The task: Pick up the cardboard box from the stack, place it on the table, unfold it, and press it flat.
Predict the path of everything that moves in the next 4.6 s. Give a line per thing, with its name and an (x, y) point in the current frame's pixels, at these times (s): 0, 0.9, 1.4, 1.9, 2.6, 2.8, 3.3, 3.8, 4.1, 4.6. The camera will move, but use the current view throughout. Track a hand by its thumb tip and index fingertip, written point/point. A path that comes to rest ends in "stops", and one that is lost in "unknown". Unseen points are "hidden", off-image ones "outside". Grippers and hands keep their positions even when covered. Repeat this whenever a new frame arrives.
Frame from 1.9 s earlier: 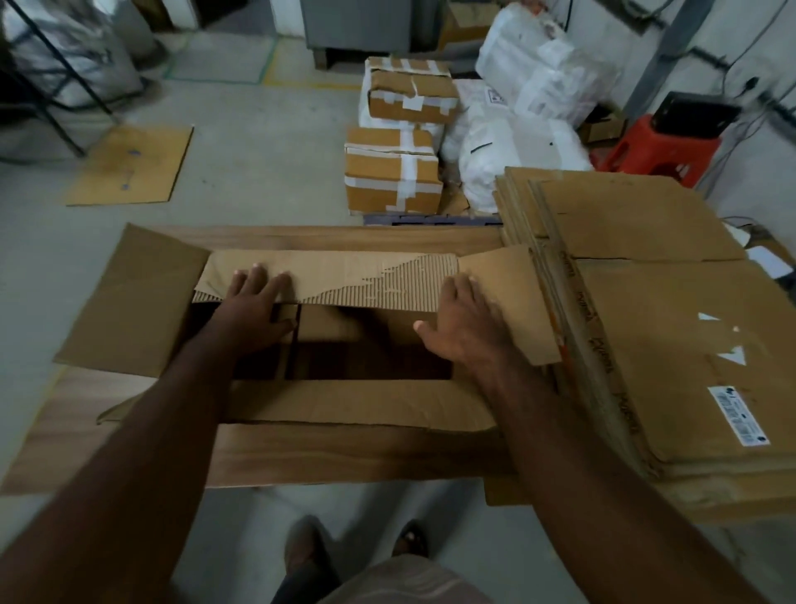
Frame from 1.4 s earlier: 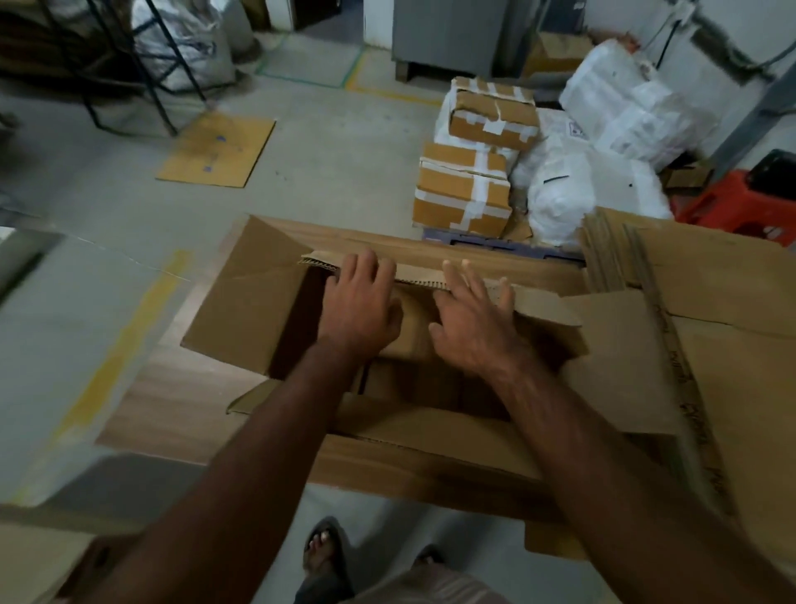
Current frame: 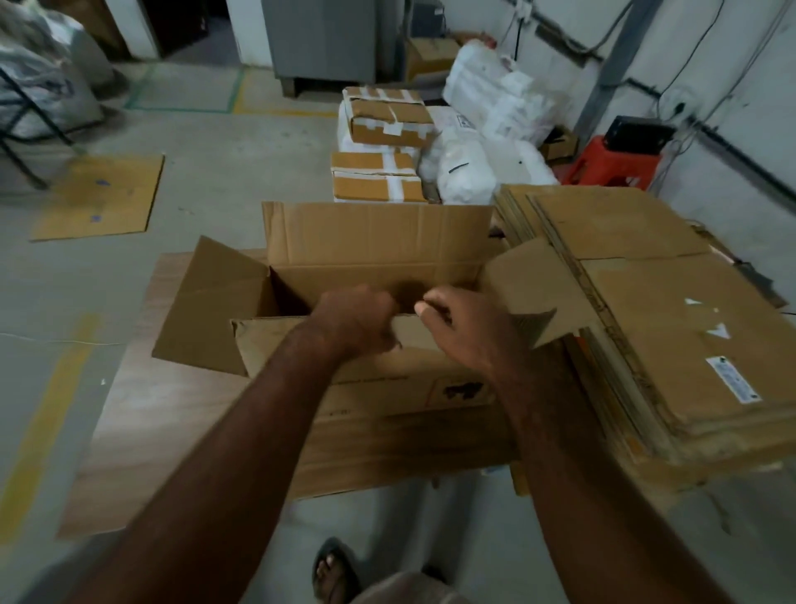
cardboard box with red UN3481 label: (377, 318) (399, 324) (378, 290) (381, 307) (381, 308) (384, 315) (397, 328) (387, 300) (381, 293) (391, 322)
left hand: (397, 346)/(389, 320) (334, 426)/(262, 367) (345, 396)/(263, 327) (317, 290)/(279, 261) (382, 414)/(373, 332) (364, 395)/(369, 324) (356, 331)/(338, 326) (373, 323)/(372, 251) (368, 317)/(369, 244) (362, 321)/(364, 246)
right hand: (417, 304)/(424, 301) (457, 415)/(507, 350) (465, 363)/(498, 302) (433, 285)/(465, 252) (410, 404)/(407, 329) (429, 397)/(413, 327) (436, 338)/(444, 325) (419, 254)/(436, 233) (406, 297)/(434, 236) (516, 370)/(560, 318)

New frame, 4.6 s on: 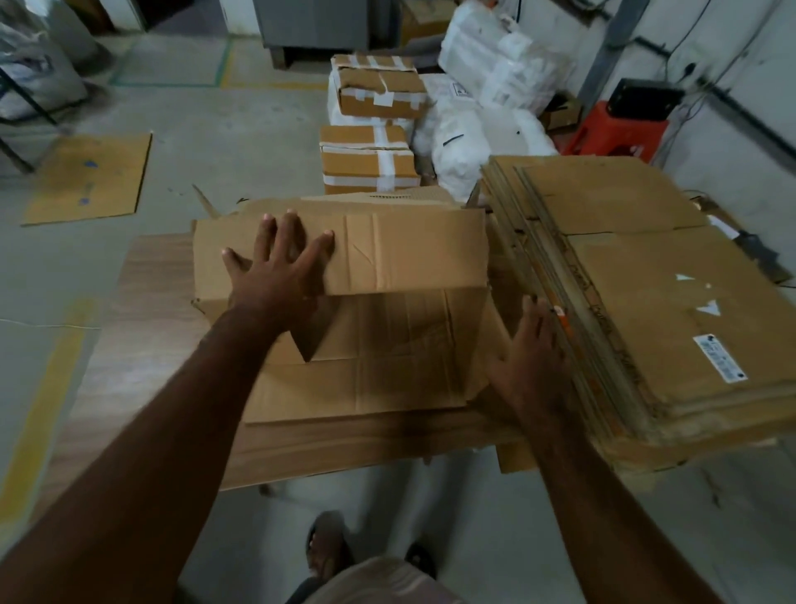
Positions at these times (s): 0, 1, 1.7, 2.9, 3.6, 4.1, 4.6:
cardboard box with red UN3481 label: (354, 305) (339, 303) (312, 317) (271, 299) (360, 317) (368, 354) (362, 368)
left hand: (325, 304)/(323, 224) (287, 348)/(279, 328) (140, 324)/(135, 341) (192, 367)/(199, 374) (264, 419)/(266, 424) (325, 452)/(301, 450) (296, 467)/(271, 455)
right hand: (487, 352)/(533, 298) (337, 241)/(341, 194) (295, 268)/(298, 249) (342, 353)/(360, 324) (445, 401)/(466, 383) (460, 436)/(475, 417) (469, 449)/(477, 422)

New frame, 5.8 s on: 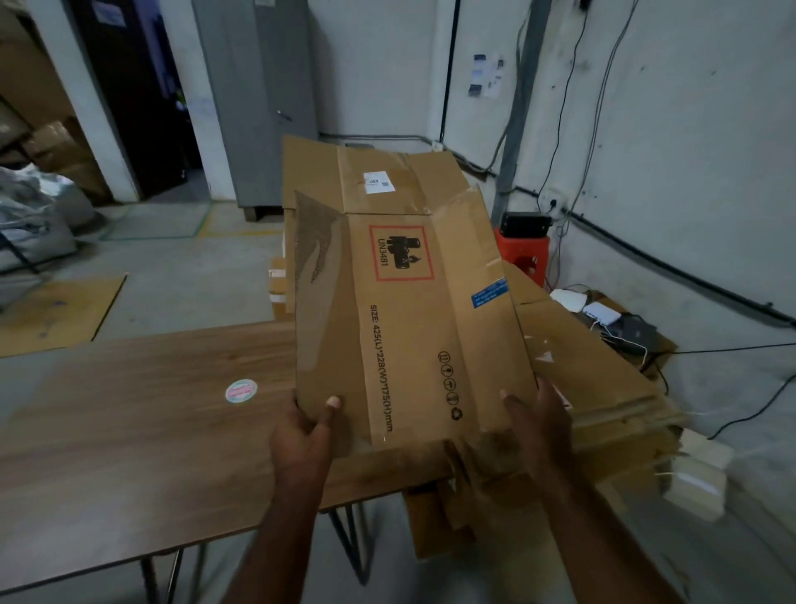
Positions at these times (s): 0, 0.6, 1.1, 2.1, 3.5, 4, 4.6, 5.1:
cardboard box with red UN3481 label: (404, 299) (534, 308) (531, 333) (550, 330) hidden hidden hidden hidden
left hand: (335, 395)/(312, 380) (514, 377)/(493, 375) (495, 390)/(472, 382) (505, 401)/(487, 395) unknown
right hand: (503, 392)/(528, 375) (630, 363)/(640, 348) (617, 371)/(630, 362) (556, 377)/(551, 358) outside unknown

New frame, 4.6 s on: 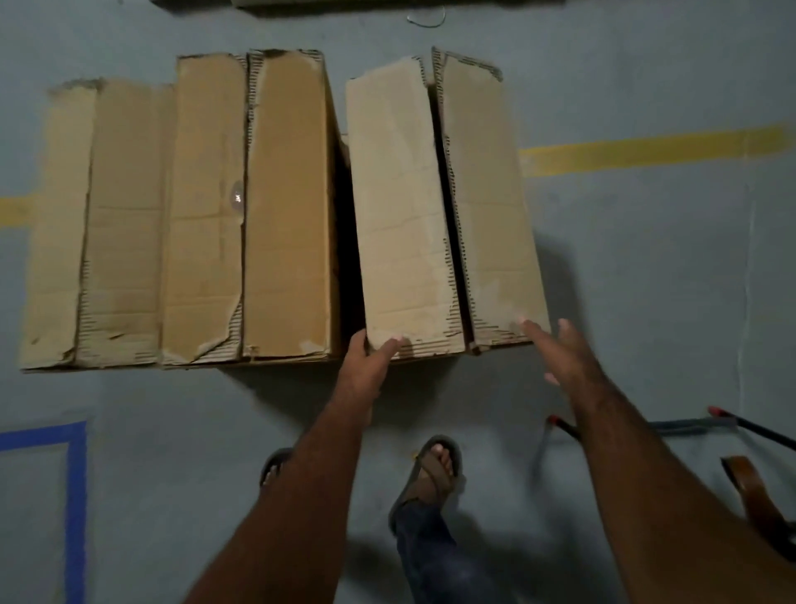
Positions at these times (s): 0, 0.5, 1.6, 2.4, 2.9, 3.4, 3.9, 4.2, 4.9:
cardboard box with orange tape: (445, 209) (467, 211) hidden hidden hidden hidden hidden hidden hidden
left hand: (401, 336)/(375, 329) (393, 272)/(333, 276) unknown
right hand: (515, 314)/(549, 324) (562, 281)/(617, 299) unknown

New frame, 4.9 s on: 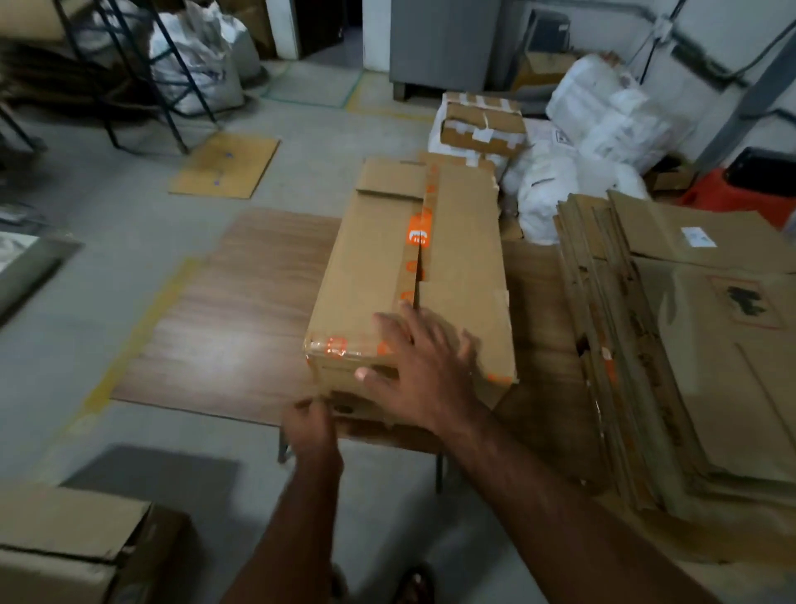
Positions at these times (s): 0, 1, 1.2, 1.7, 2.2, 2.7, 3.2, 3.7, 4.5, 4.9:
cardboard box with orange tape: (417, 284) (427, 293) (415, 299) (360, 278) (359, 281) (393, 297) (401, 305) (407, 302) (383, 289) (378, 298)
left hand: (325, 400)/(328, 403) (418, 239)/(396, 214) (408, 258)/(398, 223) (355, 239)/(346, 211) (304, 278)/(246, 248) (327, 274)/(273, 238) (324, 257)/(283, 256) (292, 218)/(267, 234) (182, 162)/(170, 186) (254, 244)/(242, 245)
right hand: (363, 367)/(379, 310) (304, 322)/(330, 339) (305, 329)/(328, 343) (241, 308)/(293, 326) (347, 290)/(381, 255) (351, 273)/(378, 245) (366, 258)/(370, 235) (361, 244)/(370, 219) (363, 232)/(369, 216) (325, 249)/(350, 237)

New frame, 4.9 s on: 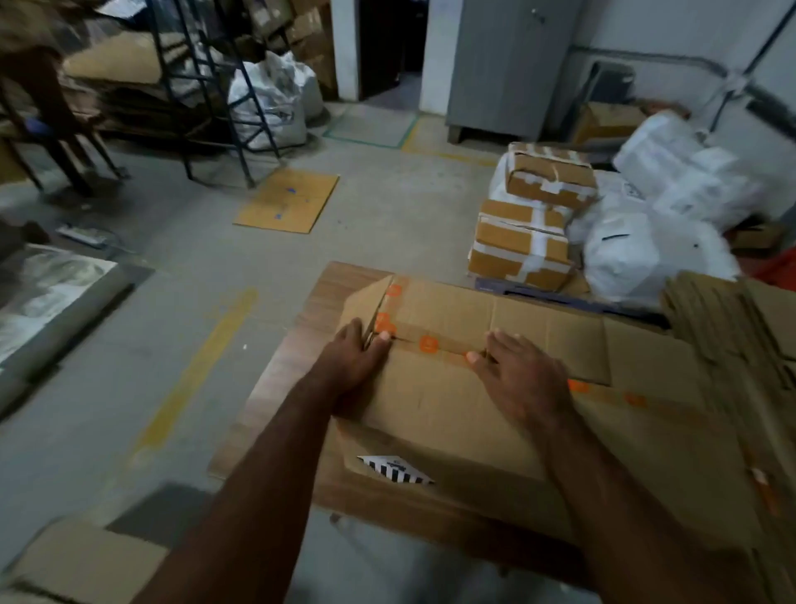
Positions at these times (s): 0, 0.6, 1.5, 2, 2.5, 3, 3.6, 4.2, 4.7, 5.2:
cardboard box with orange tape: (522, 411) (485, 436) (485, 440) (510, 448) (527, 445) (542, 434) (516, 421) (536, 446) (538, 454) (544, 395)
left hand: (383, 334)/(361, 327) (389, 310)/(396, 323) (430, 393)/(409, 323) (417, 395)/(410, 319) (424, 400)/(414, 313) (427, 394)/(395, 310) (426, 393)/(399, 315) (548, 584)/(538, 491) (410, 460)/(393, 373) (433, 476)/(351, 392)
right hand: (470, 353)/(487, 333) (500, 376)/(523, 409) (457, 485)/(503, 432) (691, 436)/(788, 410) (644, 465)/(681, 431) (545, 351)/(583, 284) (535, 337)/(562, 277) (554, 418)/(597, 346) (670, 524)/outside (643, 514)/(760, 499)

